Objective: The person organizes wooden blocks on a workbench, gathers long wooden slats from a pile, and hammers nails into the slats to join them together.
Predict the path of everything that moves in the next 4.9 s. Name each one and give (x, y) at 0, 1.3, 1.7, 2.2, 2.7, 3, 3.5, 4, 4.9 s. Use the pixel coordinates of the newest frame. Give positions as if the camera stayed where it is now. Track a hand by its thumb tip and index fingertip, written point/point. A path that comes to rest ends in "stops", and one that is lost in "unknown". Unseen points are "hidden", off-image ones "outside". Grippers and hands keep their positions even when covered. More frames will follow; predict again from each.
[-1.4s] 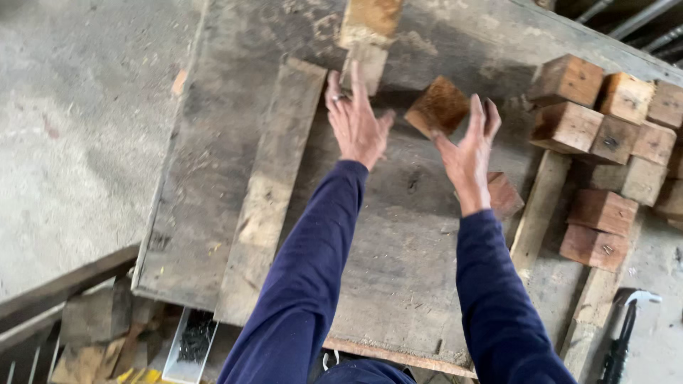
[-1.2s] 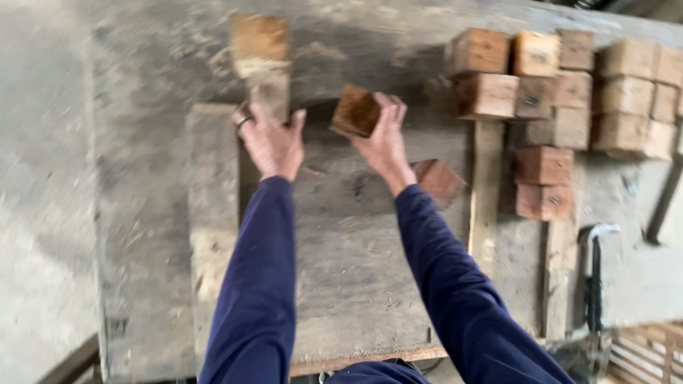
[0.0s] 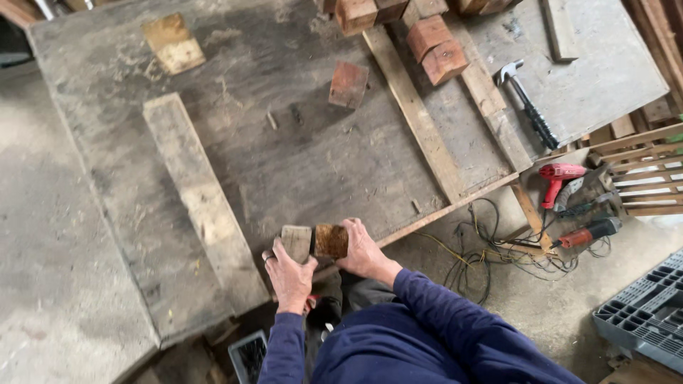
pale grey wooden block: (296, 242) (322, 236) (287, 315) outside outside outside outside outside outside
orange-brown wooden block: (331, 241) (338, 235) (361, 233) (298, 340) (310, 342) (317, 340) (330, 308) (316, 287) (291, 316)
left hand: (314, 257)/(276, 237) (324, 251)/(289, 242) (314, 278)/(294, 271) outside (261, 382)/(256, 376) (254, 365)/(264, 354) outside/(278, 362) outside/(279, 381) outside/(244, 377)
right hand: (338, 261)/(343, 220) (361, 252)/(348, 214) (367, 258)/(359, 218) (289, 382)/(273, 348) (294, 379)/(284, 347) (298, 378)/(288, 346) (313, 341)/(301, 315) (288, 327)/(291, 300) (259, 370)/(255, 348)

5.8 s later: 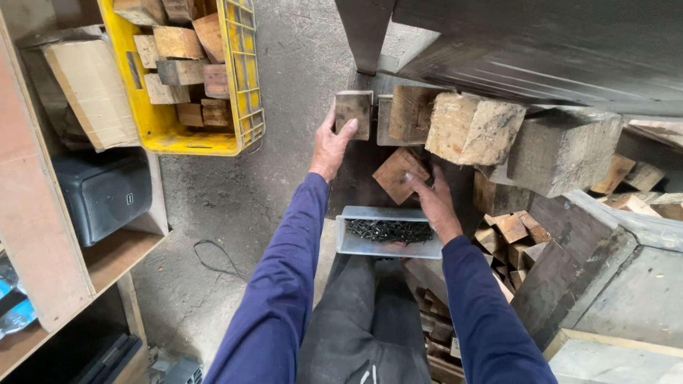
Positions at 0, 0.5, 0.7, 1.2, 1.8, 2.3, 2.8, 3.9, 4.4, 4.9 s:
pale grey wooden block: (353, 113) (337, 148) stops
orange-brown wooden block: (400, 175) (389, 176) (383, 179) (359, 170) (417, 172) stops
yellowish tan wooden block: hidden hidden hidden hidden hidden outside outside (576, 348) (437, 133) (432, 131)
reddish wooden block: hidden hidden hidden hidden outside outside (676, 340) outside (475, 185) (452, 178)
left hand: (355, 122)/(336, 99) (342, 155)/(318, 146) (368, 184)/(359, 175) (345, 179)/(338, 171) (575, 294)/(580, 262) outside outside (516, 311)/(496, 257) (445, 114)/(383, 97) (417, 116)/(381, 94)
right hand: (409, 176)/(433, 165) (402, 174)/(411, 164) (394, 176)/(405, 159) (378, 185)/(388, 162) (585, 295)/(605, 272) outside (669, 334)/outside outside (457, 187)/(491, 164) (448, 180)/(479, 161)

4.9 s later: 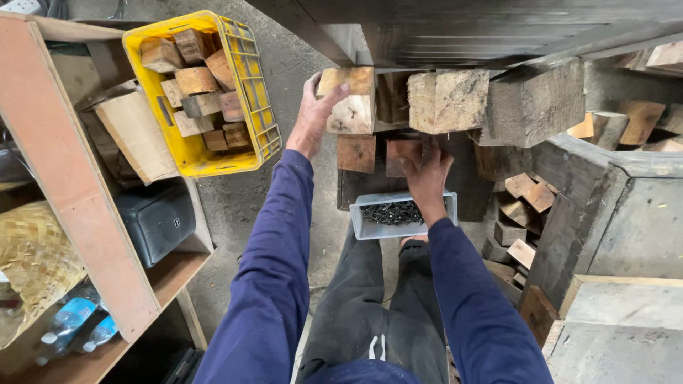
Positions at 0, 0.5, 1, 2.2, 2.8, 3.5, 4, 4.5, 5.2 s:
yellowish tan wooden block: (348, 99) (354, 112) (349, 100) (497, 241) hidden hidden hidden hidden hidden
left hand: (347, 89)/(321, 71) (358, 145)/(326, 108) (369, 121)/(318, 102) (523, 279)/(527, 263) (502, 343)/(501, 337) (381, 379)/(381, 372) (333, 371)/(337, 356) (374, 348)/(374, 333) (410, 250)/(413, 239)
right hand: (403, 160)/(435, 140) (410, 179)/(425, 161) (401, 192)/(414, 176) (515, 273)/(532, 260) (497, 375)/(506, 373) (376, 375)/(379, 371) (352, 382)/(352, 382) (372, 346)/(369, 344) (421, 261)/(428, 264)

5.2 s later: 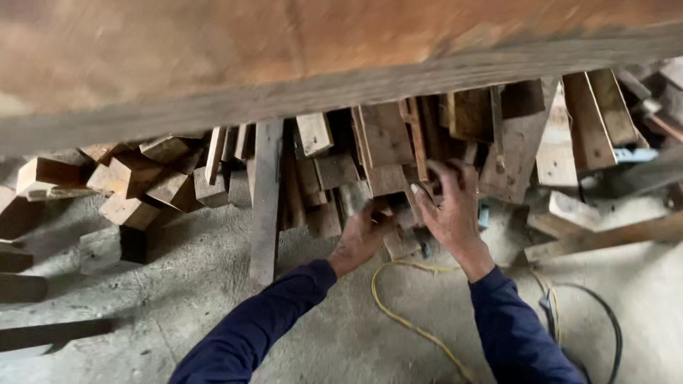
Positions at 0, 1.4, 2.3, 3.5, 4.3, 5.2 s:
bundle of tan wooden slats: (384, 144) (391, 159) (323, 217) (327, 328) (286, 289) (286, 289)
greyish wooden slat: hidden hidden hidden (371, 193) (371, 193) (322, 186)
left hand: (394, 216)/(375, 205) (387, 173)/(369, 157) (330, 207)/(320, 183) (326, 300)/(317, 283) (353, 227)/(337, 211) (336, 192)/(354, 194)
right hand: (414, 187)/(427, 163) (497, 175)/(500, 166) (364, 212)/(343, 215) outside/(360, 350) (375, 169)/(386, 161) (354, 228)/(358, 212)

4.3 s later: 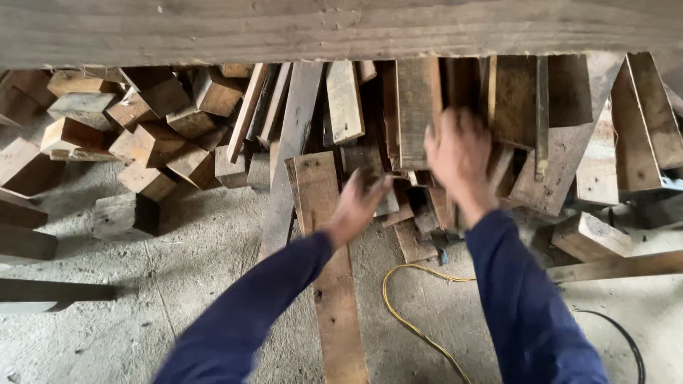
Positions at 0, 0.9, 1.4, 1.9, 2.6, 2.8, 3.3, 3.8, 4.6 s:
bundle of reddish-brown wooden slats: hidden (397, 106) (382, 93) (406, 87) (414, 64) (422, 74) (453, 112) (362, 125) (320, 130)
greyish wooden slat: (416, 112) (373, 109) (347, 101) (386, 65) (352, 86) (344, 91) (327, 101) stops
left hand: (386, 184)/(373, 166) (381, 137)/(398, 150) (357, 100)/(383, 109) (373, 87)/(385, 89) (392, 112)/(425, 133) (404, 129)/(412, 131) (431, 129)/(448, 155) (329, 128)/(382, 152) (295, 129)/(342, 142)
right hand: (429, 129)/(444, 122) (388, 178)/(398, 164) (391, 142)/(399, 144) (388, 153)/(411, 136) (389, 159)/(396, 153) (484, 186)/(486, 186) (591, 237)/(600, 224) (444, 221)/(448, 200) (325, 207)/(326, 182)

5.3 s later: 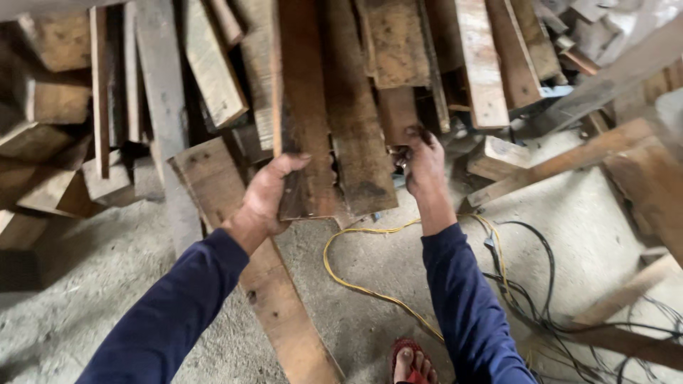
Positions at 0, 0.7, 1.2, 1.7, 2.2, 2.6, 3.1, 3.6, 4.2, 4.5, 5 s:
bundle of tan wooden slats: (259, 272) (259, 272) (259, 272) (259, 272) (259, 272) (236, 236) (56, 341) hidden hidden hidden hidden
bundle of reddish-brown wooden slats: (304, 112) (320, 104) (277, 146) (281, 191) (334, 146) (252, 134) (275, 171) (374, 248) outside hidden hidden
left hand: (304, 159)/(317, 162) (318, 155)/(325, 158) (274, 173)/(306, 173) (287, 198)/(312, 198) (308, 246)/(287, 246) (247, 240)/(230, 247) (124, 266)/(98, 277) outside/(6, 302) unknown
right hand: (412, 134)/(411, 129) (526, 96)/(512, 104) (353, 229)/(360, 198) (333, 263)/(316, 220) (352, 189)/(339, 188) (297, 206)/(296, 173) (250, 148)/(262, 129) unknown

